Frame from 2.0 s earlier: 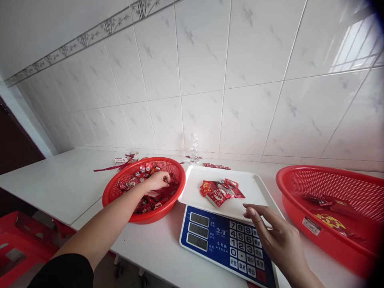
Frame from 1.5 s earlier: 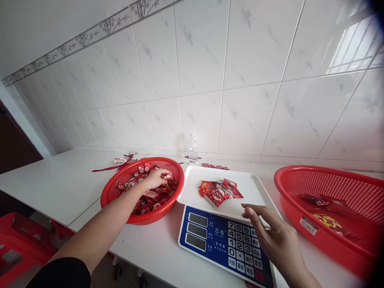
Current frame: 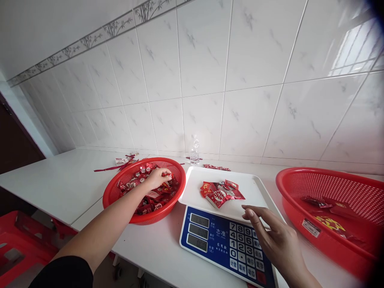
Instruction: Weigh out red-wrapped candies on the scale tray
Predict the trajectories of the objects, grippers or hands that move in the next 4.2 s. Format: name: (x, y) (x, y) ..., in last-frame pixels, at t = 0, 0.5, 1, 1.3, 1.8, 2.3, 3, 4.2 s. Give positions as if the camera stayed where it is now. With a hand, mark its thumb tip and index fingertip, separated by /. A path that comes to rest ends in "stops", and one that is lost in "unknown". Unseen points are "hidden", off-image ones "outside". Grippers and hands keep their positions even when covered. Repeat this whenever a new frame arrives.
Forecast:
small red-wrapped candy: (166, 174) (166, 174) (168, 172) (183, 169) (222, 194) (227, 195) hidden hidden
left hand: (172, 178)/(171, 176) (171, 179)/(169, 177) (174, 174)/(170, 175) (186, 170)/(185, 169) (231, 197)/(230, 194) (245, 202)/(242, 198) (234, 182)/(230, 178) (164, 207)/(166, 205)
right hand: (248, 211)/(242, 212) (249, 211)/(243, 211) (252, 208)/(246, 208) (254, 207)/(247, 208) (256, 207)/(249, 208) (255, 207)/(249, 208) (255, 208)/(247, 209) (249, 211)/(243, 211)

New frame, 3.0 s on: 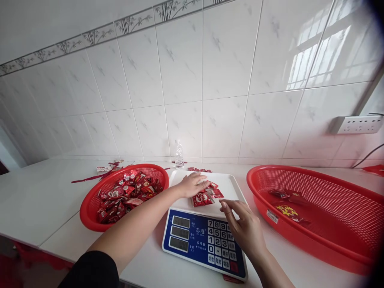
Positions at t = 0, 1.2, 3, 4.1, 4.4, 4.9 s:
red candy packet with gold lettering: hidden hidden hidden (213, 181) (202, 172) (205, 172)
left hand: (210, 182)/(208, 179) (148, 213)/(150, 211) unknown
right hand: (224, 204)/(220, 206) (219, 207)/(217, 208) (219, 207)/(216, 207) (217, 177)/(213, 195) (201, 168)/(203, 187) (206, 171)/(204, 189)

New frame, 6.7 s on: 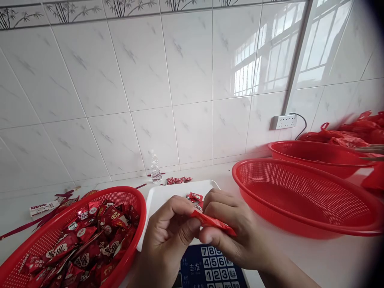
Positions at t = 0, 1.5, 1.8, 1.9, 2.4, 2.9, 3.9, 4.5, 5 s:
red candy packet with gold lettering: (213, 222) (186, 220) (190, 218) (190, 219) (193, 212) (199, 213) (213, 213) (211, 208) (209, 212)
left hand: (196, 219)/(201, 222) (195, 221)/(191, 243) (186, 212)/(192, 239) (186, 210)/(190, 241) (184, 205)/(198, 229) (193, 207)/(196, 231) unknown
right hand: (201, 244)/(207, 235) (199, 228)/(208, 250) (201, 224)/(205, 249) (199, 225)/(206, 250) (191, 220)/(199, 237) (193, 228)/(200, 233) (198, 215)/(213, 234) (196, 212)/(212, 226) (196, 219)/(205, 224)

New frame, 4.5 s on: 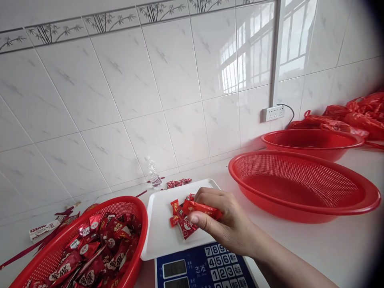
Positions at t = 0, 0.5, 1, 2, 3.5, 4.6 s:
red candy packet with gold lettering: (202, 210) (201, 214) (187, 213) (193, 231) (194, 225) (192, 231)
right hand: (188, 216)/(206, 227) (188, 222)/(200, 226) (187, 218)/(190, 227) (192, 270)/(209, 250) (203, 221)/(194, 227) (200, 229)/(193, 232)

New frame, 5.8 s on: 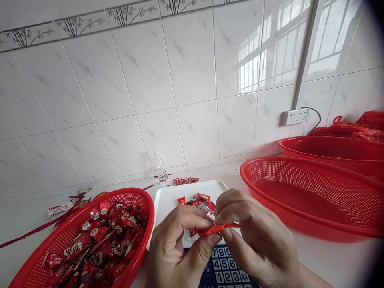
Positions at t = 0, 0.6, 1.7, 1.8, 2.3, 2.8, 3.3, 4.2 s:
red candy packet with gold lettering: (217, 229) (217, 227) (205, 216) (202, 214) (187, 227) (196, 212) (202, 209) (211, 217)
left hand: (219, 232)/(214, 232) (212, 229)/(210, 228) (199, 215)/(200, 218) (200, 216)/(198, 218) (199, 223)/(192, 253) (198, 213)/(200, 217) (205, 210)/(199, 204) (211, 218)/(213, 217)
right hand: (223, 226)/(218, 232) (219, 228)/(212, 230) (210, 222)/(203, 225) (209, 219)/(205, 229) (200, 233)/(200, 254) (204, 216)/(200, 230) (212, 207)/(216, 221) (207, 226)/(208, 224)

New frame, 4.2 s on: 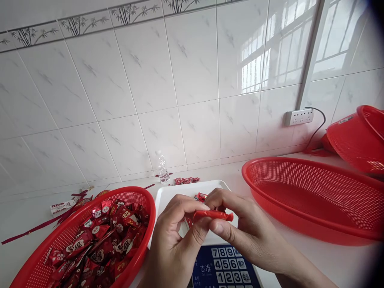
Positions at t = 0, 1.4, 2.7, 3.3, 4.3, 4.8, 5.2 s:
red candy packet with gold lettering: (212, 216) (218, 241) (212, 227) (211, 233) (195, 208) (155, 187) (147, 189)
left hand: (213, 217)/(215, 217) (235, 281)/(214, 253) (213, 233)/(216, 222) (212, 232)/(218, 231) (188, 208)/(197, 198) (152, 188)/(151, 177) (144, 189)/(141, 179)
right hand: (209, 225)/(210, 223) (228, 261)/(223, 257) (218, 234)/(213, 231) (222, 234)/(216, 235) (218, 209)/(219, 216) (210, 219)/(200, 207) (232, 198)/(228, 196)

